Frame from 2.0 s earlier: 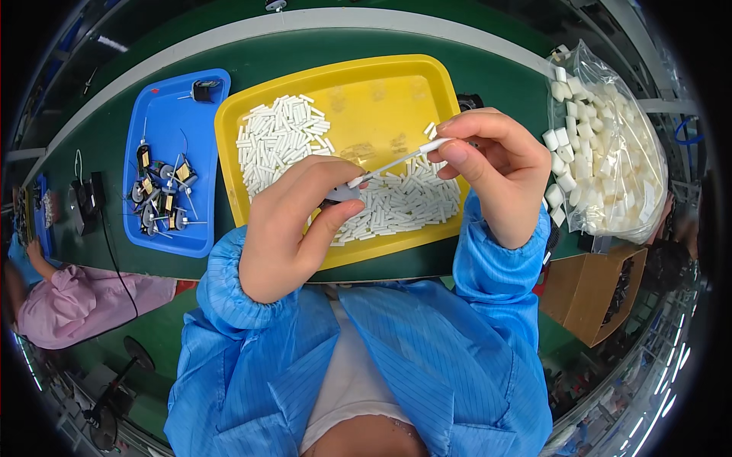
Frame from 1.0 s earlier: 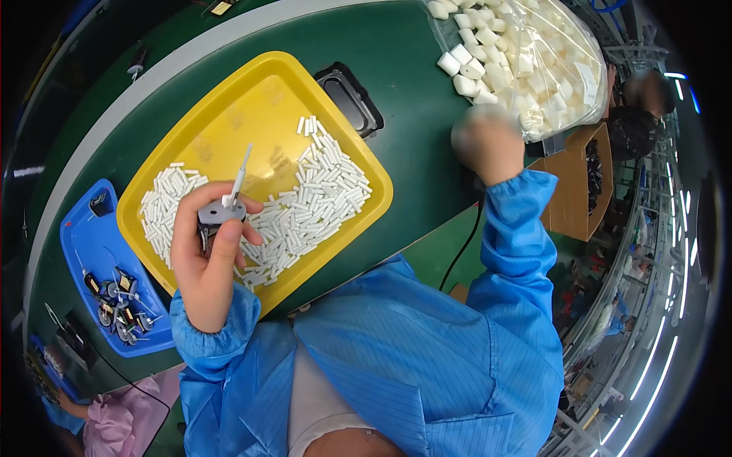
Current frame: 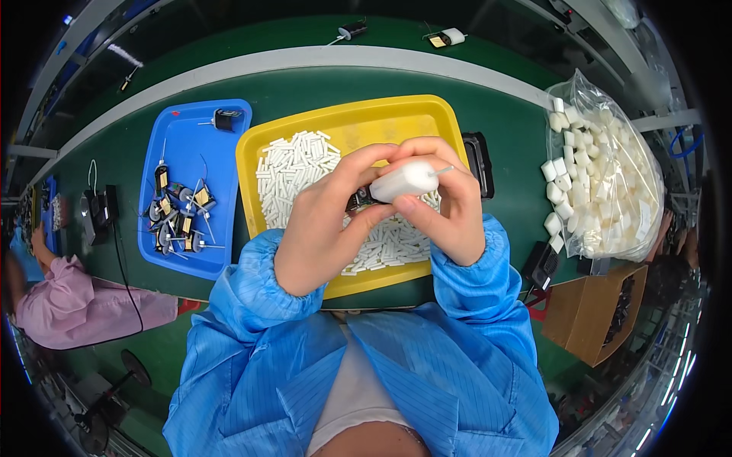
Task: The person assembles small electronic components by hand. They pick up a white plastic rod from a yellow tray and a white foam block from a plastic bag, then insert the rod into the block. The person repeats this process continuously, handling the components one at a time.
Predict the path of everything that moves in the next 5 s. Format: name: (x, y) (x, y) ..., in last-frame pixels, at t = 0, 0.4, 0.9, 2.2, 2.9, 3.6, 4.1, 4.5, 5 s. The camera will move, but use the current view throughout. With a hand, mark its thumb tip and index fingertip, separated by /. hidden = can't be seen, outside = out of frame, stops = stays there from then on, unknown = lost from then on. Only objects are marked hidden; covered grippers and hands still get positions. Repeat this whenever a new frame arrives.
electronic component with grey cap and thin tube: (364, 198) (296, 29) hidden hidden hidden hidden (521, 65) stops
electronic component with grey cap and thin tube: (352, 30) (352, 30) (389, 27) (342, 231) (382, 240) (390, 183) (329, 179) (321, 194) (383, 197)
small white rod: hidden hidden hidden (442, 199) (419, 226) (381, 181) (365, 170) hidden hidden
white foam block: (404, 182) (347, 17) (530, 62) stops
white foam block: hidden hidden hidden hidden hidden (552, 169) (435, 155) (361, 181) (425, 183)
left hand: (390, 209)/(385, 145) (315, 33)/(312, 26) (381, 39)/(375, 26) (357, 245)/(339, 206) (397, 253)/(403, 230) (353, 197)/(363, 173) (335, 190)/(336, 161) (354, 207)/(341, 168) (396, 219)/(389, 173)
right hand: (392, 203)/(390, 166) (431, 178)/(437, 140) (439, 173)/(433, 161) (446, 203)/(449, 181) (430, 220)/(430, 212) (546, 170)/(558, 163) (455, 171)/(467, 127) (394, 202)/(428, 164) (409, 212)/(419, 174)

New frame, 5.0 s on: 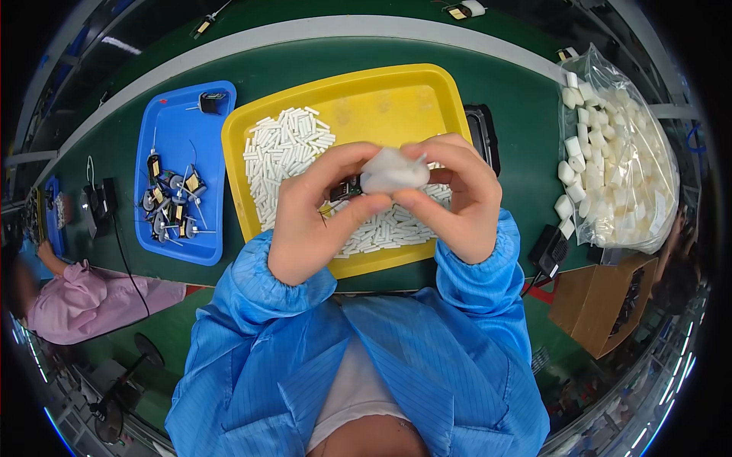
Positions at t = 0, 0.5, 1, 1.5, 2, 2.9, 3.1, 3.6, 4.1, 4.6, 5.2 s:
electronic component with grey cap and thin tube: (348, 187) (370, 177) (398, 27) (561, 44) stops
electronic component with grey cap and thin tube: (204, 26) (204, 26) (204, 26) (209, 34) (219, 48) (358, 193) (370, 191) (417, 199) (361, 181) (330, 198) (325, 188)
small white rod: hidden hidden hidden hidden hidden (435, 157) (462, 157) (457, 181) (405, 170) (370, 183) (363, 171)
white foam block: (393, 173) (416, 169) (434, 38) (565, 36) stops
white foam block: hidden hidden hidden hidden hidden hidden hidden hidden (566, 176) (558, 174) (512, 150)
left hand: (384, 203)/(376, 152) (406, 197)/(400, 156) (414, 44)/(410, 27) outside (239, 56)/(231, 50) (366, 209)/(371, 174) (379, 208)/(387, 174) (428, 216)/(433, 177) (386, 198)/(391, 168) (349, 211)/(349, 182) (347, 202)/(351, 174)
right hand: (399, 196)/(408, 154) (415, 190)/(428, 152) (465, 144)/(477, 109) (436, 144)/(433, 135) (331, 121)/(327, 113) (448, 161)/(449, 135) (465, 166)/(467, 141) (449, 188)/(449, 178) (563, 182)/(568, 165) (563, 166)/(563, 161) (515, 172)/(523, 146)

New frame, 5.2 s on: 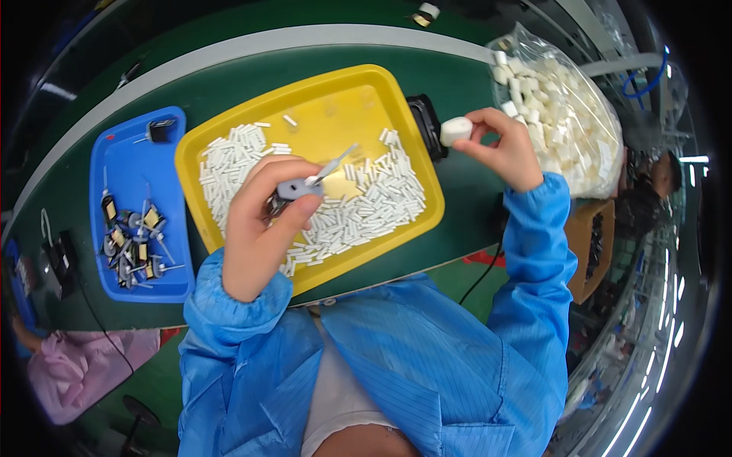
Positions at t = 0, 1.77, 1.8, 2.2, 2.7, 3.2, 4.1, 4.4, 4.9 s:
electronic component with grey cap and thin tube: (295, 191) outside stops
electronic component with grey cap and thin tube: (130, 73) (130, 73) (133, 75) (170, 98) (239, 142) (255, 185) (349, 185) (330, 167) (316, 159)
small white rod: hidden hidden hidden hidden hidden (416, 134) (381, 173) (349, 159) (336, 140)
white foam block: (455, 131) outside stops
white foam block: hidden hidden hidden hidden hidden hidden (533, 74) (502, 74) (441, 68)
left hand: (318, 202)/(317, 174) outside/(267, 1) outside (180, 38)/(181, 34) (222, 118)/(222, 112) (284, 211)/(217, 174) (359, 199)/(357, 161) (336, 183)/(335, 146) (325, 176)/(320, 136)
right hand: (463, 149)/(466, 125) (388, 142)/(380, 132) (387, 143)/(380, 133) (369, 145)/(362, 134) (299, 123)/(291, 113) (416, 155)/(423, 112) (404, 159)/(401, 154) (500, 74)/(498, 64) (451, 83)/(449, 62)

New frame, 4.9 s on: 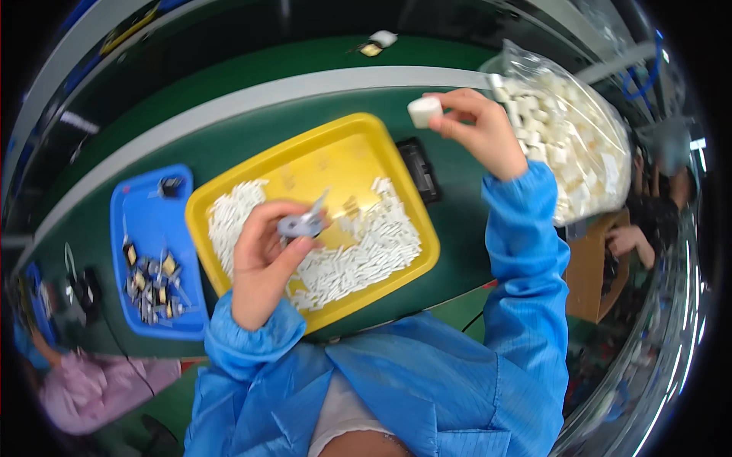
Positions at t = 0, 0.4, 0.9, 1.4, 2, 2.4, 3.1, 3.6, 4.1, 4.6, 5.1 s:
electronic component with grey cap and thin tube: (300, 226) (249, 240) (294, 228) (334, 214) (308, 116) (341, 37) stops
electronic component with grey cap and thin tube: hidden (88, 143) (88, 143) (88, 143) (88, 143) (88, 143) (88, 143) (96, 130) (153, 68) (260, 245) (289, 264)
small white rod: (317, 207) (291, 209) hidden hidden hidden hidden hidden hidden hidden hidden hidden
white foam block: (424, 111) (282, 219) (327, 208) (371, 207) (331, 111) (361, 37) stops
left hand: (309, 241)/(302, 204) (288, 243)/(263, 205) (328, 234)/(319, 180) (341, 207)/(342, 192) (313, 88)/(311, 92) (260, 56)/(261, 55) (301, 39)/(316, 26) (113, 131)/(113, 112) (153, 69)/(167, 59) (281, 256)/(279, 227) (311, 279)/(297, 251)
right hand: (437, 125)/(434, 102) (317, 225)/(312, 196) (334, 226)/(340, 193) (354, 229)/(367, 194) (389, 184)/(406, 131) (385, 187)/(379, 178) (372, 190)/(369, 182) (365, 195)/(361, 187) (350, 192)/(347, 189) (288, 201)/(277, 198) (365, 229)/(361, 199)

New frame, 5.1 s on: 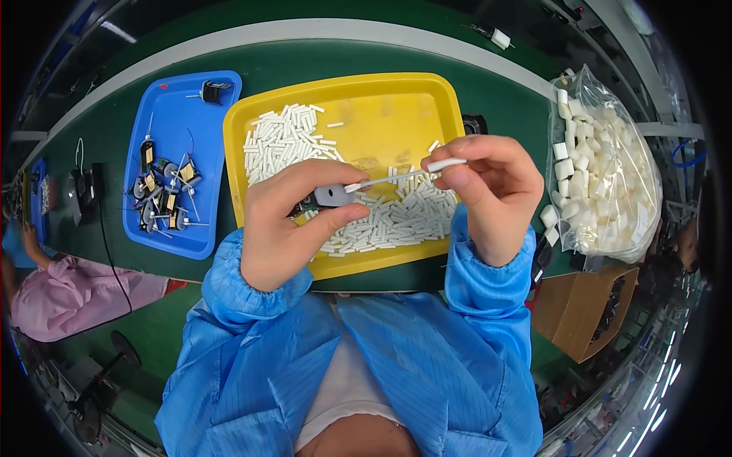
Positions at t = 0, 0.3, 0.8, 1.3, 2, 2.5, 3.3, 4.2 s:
electronic component with grey cap and thin tube: (327, 198) (338, 197) (361, 206) (391, 210) (336, 183) (342, 162) (370, 196) (355, 204)
small white rod: (446, 163) (440, 179) (457, 194) (430, 205) (359, 171) (360, 157) (386, 191) (376, 195)
bunch of white foam blocks: (600, 166) (600, 166) (600, 166) (600, 166) (600, 166) (614, 142) (560, 148) (538, 163)
left hand: (358, 215)/(355, 180) (359, 214)/(360, 180) (391, 225)/(396, 191) (420, 224)/(434, 196) (348, 195)/(345, 177) (353, 176)/(349, 165) (374, 208)/(372, 195) (367, 212)/(366, 194)
right hand: (445, 175)/(452, 142) (442, 186)/(449, 164) (455, 204)/(461, 185) (442, 210)/(442, 196) (589, 127)/(594, 129) (603, 117)/(610, 118) (553, 140)/(546, 130) (530, 112)/(529, 91)

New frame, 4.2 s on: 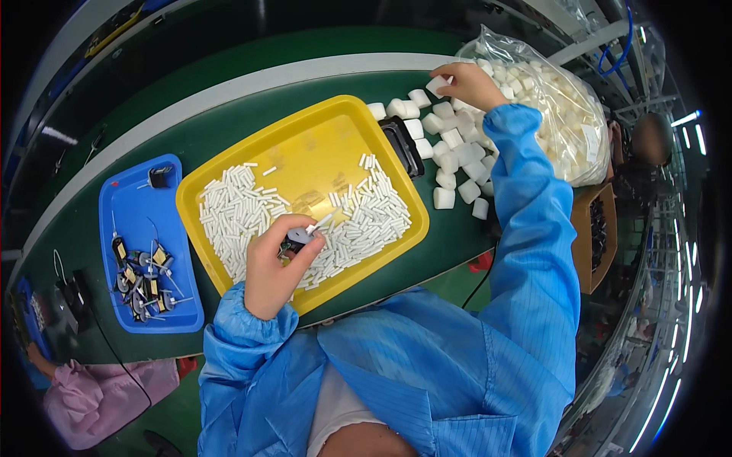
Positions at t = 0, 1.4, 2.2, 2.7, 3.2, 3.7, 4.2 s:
electronic component with grey cap and thin tube: (297, 238) (309, 212) (236, 57) (236, 57) (236, 57) hidden hidden
electronic component with grey cap and thin tube: (95, 143) (95, 143) (149, 169) (196, 190) (267, 243) (345, 217) (272, 200)
small white rod: hidden hidden hidden hidden (359, 169) (355, 202) (291, 162)
white foam block: (438, 85) (340, 195) (244, 43) (244, 43) hidden hidden hidden
left hand: (318, 241)/(312, 225) (327, 221)/(318, 176) (135, 118)/(136, 105) (201, 178)/(181, 178) (297, 249)/(287, 231) (353, 232)/(352, 209) (255, 178)/(263, 169)
right hand: (440, 91)/(432, 72) (335, 213)/(328, 170) (336, 193)/(326, 185) (274, 170)/(266, 165) (361, 179)/(348, 157) (356, 197)/(356, 197) (388, 105)/(394, 92)

